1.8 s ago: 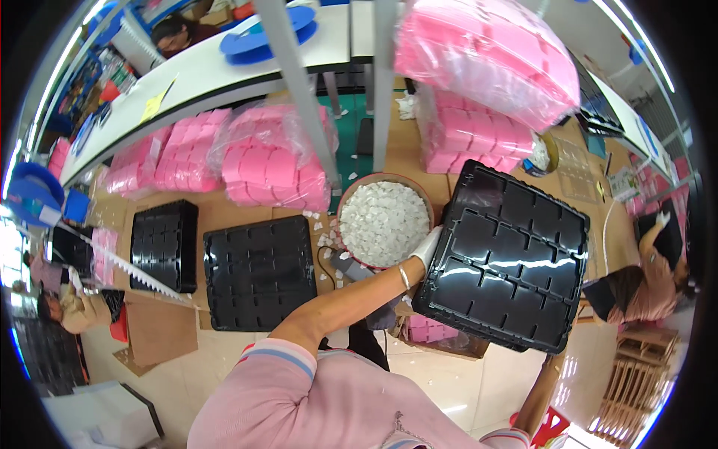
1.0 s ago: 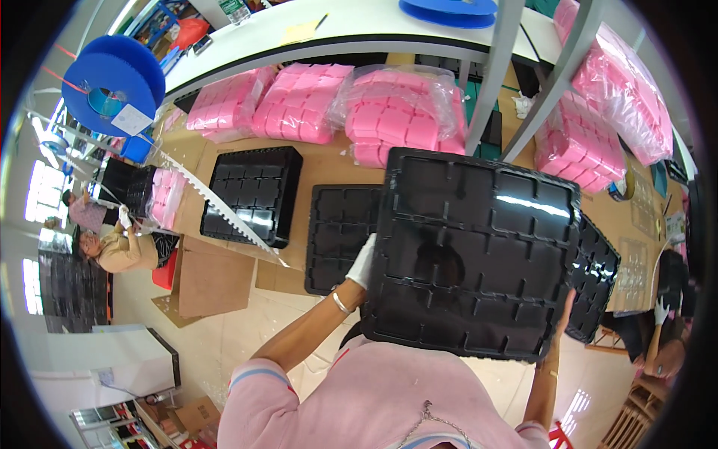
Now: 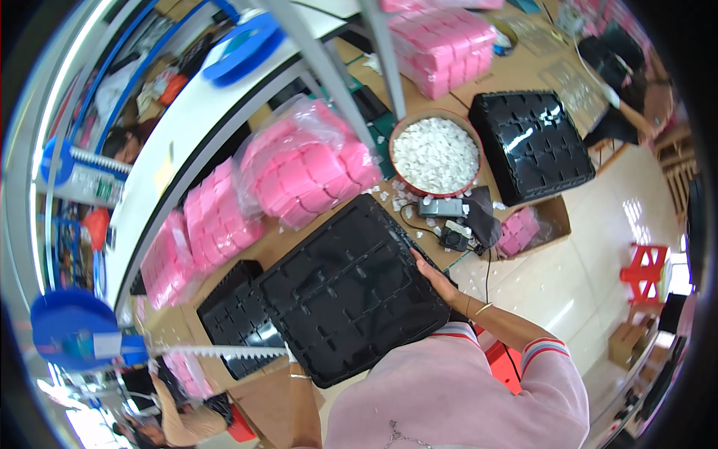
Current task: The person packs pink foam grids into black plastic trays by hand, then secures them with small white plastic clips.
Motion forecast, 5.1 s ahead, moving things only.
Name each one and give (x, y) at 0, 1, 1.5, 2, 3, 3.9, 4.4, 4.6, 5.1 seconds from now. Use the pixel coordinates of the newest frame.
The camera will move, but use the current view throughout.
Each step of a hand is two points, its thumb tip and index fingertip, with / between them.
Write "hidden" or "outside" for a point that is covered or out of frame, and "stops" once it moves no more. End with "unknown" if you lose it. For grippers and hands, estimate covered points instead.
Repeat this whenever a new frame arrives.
stack of black plastic trays: (350, 290) (359, 256) (363, 257) (366, 259) (350, 266) (345, 269) stops
white strip of tabs: (219, 351) (219, 351) (219, 351) (219, 351) (219, 351) (218, 339) (202, 389) (216, 360) (236, 329)
right hand: (421, 259)/(411, 250) (421, 243)/(412, 234) unknown

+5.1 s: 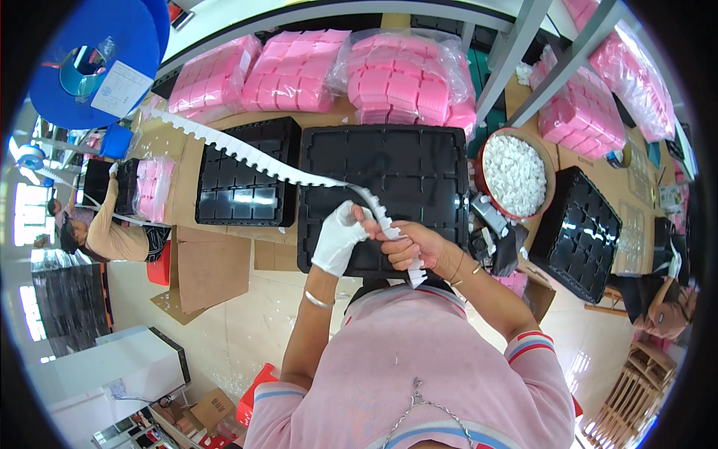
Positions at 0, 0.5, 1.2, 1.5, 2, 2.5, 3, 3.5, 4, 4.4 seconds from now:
white strip of tabs: (280, 171) (250, 200) (231, 179) (228, 181) (217, 182) (234, 176) (208, 187) (240, 175) (215, 183) (227, 180)
small white tab: hidden hidden (341, 223) (328, 157) (331, 146) (332, 144) (332, 195) (333, 143) stops
left hand: (378, 224)/(365, 214) (290, 210)/(297, 215) (309, 212)/(316, 216) (315, 229)/(318, 226) stops
right hand: (383, 229)/(378, 237) (370, 236)/(363, 224) (344, 217)/(345, 213) (334, 153)/(334, 148) (336, 142)/(336, 137) (333, 140)/(334, 137) (337, 188)/(337, 184) (336, 140)/(337, 137) (335, 144)/(337, 136) (336, 138)/(337, 135)

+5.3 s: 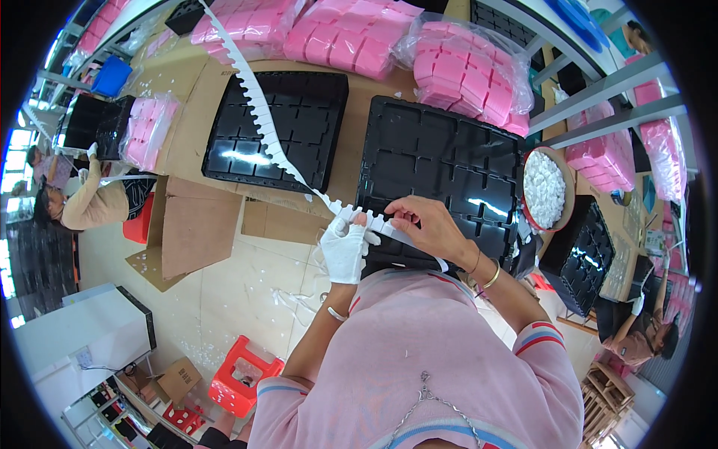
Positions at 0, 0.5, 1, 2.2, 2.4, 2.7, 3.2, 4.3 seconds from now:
white strip of tabs: (270, 137) (296, 165) (286, 171) (280, 174) (294, 175) (286, 165) (282, 150) (373, 121)
small white tab: (388, 226) (382, 239) (377, 236) (376, 237) (376, 239) (376, 241) hidden hidden
left hand: (363, 211)/(365, 211) (340, 258)/(340, 258) (353, 259)/(352, 255) (358, 253)/(356, 249) (358, 251)/(357, 248) (356, 252)/(354, 248) (382, 242)/(375, 234) (474, 200)/(473, 200)
right hand: (396, 220)/(393, 211) (389, 236)/(392, 234) (383, 230)/(385, 227) (381, 233)/(382, 229) (379, 237)/(378, 232) (383, 241)/(381, 236) (412, 257)/(416, 252) (504, 205)/(501, 200)

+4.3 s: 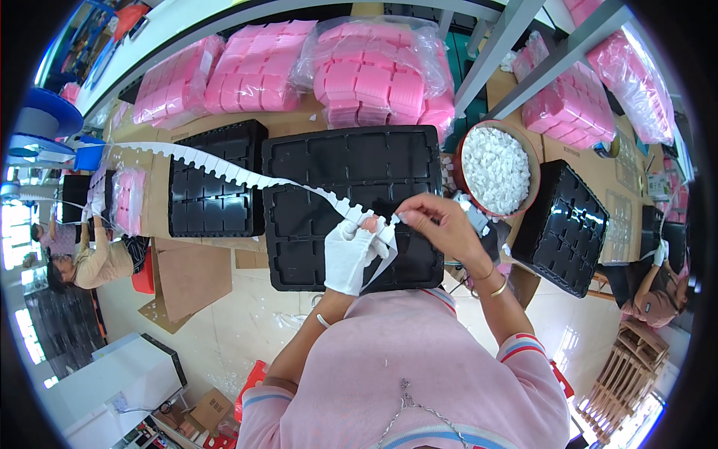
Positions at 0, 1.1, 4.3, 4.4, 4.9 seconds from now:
white strip of tabs: (247, 177) (235, 201) (181, 239) (208, 226) (175, 204)
small white tab: (396, 218) (415, 149) hidden hidden hidden
left hand: (372, 219)/(377, 217) (366, 225)/(369, 228) (309, 301)/(311, 299) (308, 297)/(308, 293) (261, 288)/(256, 281)
right hand: (409, 216)/(408, 210) (419, 143)/(420, 140) (424, 263)/(425, 263) (424, 262)/(425, 261) (474, 222)/(475, 217)

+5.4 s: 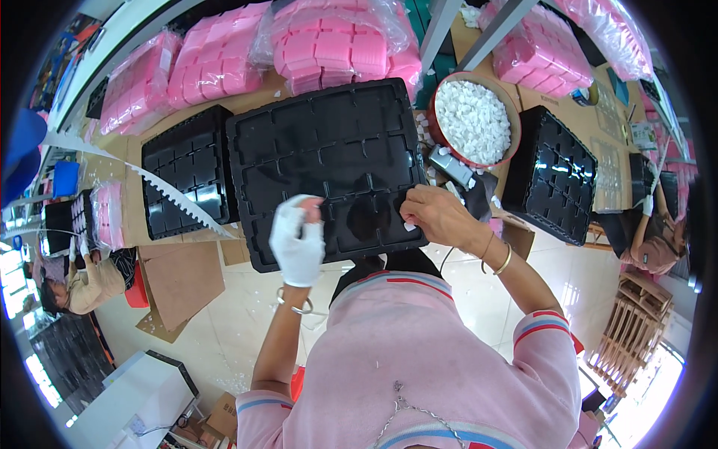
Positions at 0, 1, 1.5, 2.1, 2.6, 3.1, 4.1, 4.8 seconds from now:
pink foam grid sheet: hidden hidden hidden (331, 51) (337, 49) (319, 35) (321, 166) (321, 173)
left hand: (316, 209)/(315, 201) (402, 247)/(405, 229) (378, 242)/(379, 233) (248, 96)/(252, 86) (281, 72)/(281, 76) (250, 55)/(246, 60) (280, 227)/(272, 227) (280, 246)/(270, 249)
right hand: (416, 219)/(415, 218) (411, 215)/(411, 212) (414, 240)/(411, 239) (463, 97)/(458, 91) (377, 60)/(378, 51) (383, 43)/(381, 42) (415, 206)/(413, 200) (419, 219)/(415, 211)

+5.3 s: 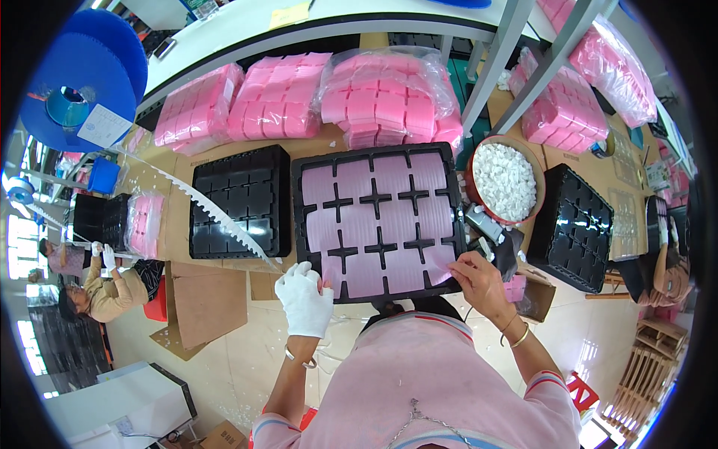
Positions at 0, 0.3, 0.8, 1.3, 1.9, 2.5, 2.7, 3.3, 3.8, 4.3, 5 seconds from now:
pen: (310, 4) (310, 4) (310, 4) (310, 4) (310, 4) (325, 0) outside outside outside outside (332, 5)
left hand: (327, 285)/(318, 289) (329, 277)/(310, 262) (357, 200)/(329, 174) (351, 195)/(318, 173) (348, 193)/(315, 173) (285, 24)/(277, 4) (303, 21)/(301, 10) (298, 24)/(297, 13) (299, 24)/(298, 12) (301, 23)/(297, 14) (298, 35)/(283, 15)
right hand: (456, 272)/(454, 267) (458, 271)/(457, 255) (396, 195)/(410, 163) (405, 193)/(421, 161) (354, 60)/(359, 56) (331, 3)/(335, 0) outside outside (309, 1)/(317, 1) (311, 1)/(318, 1) outside

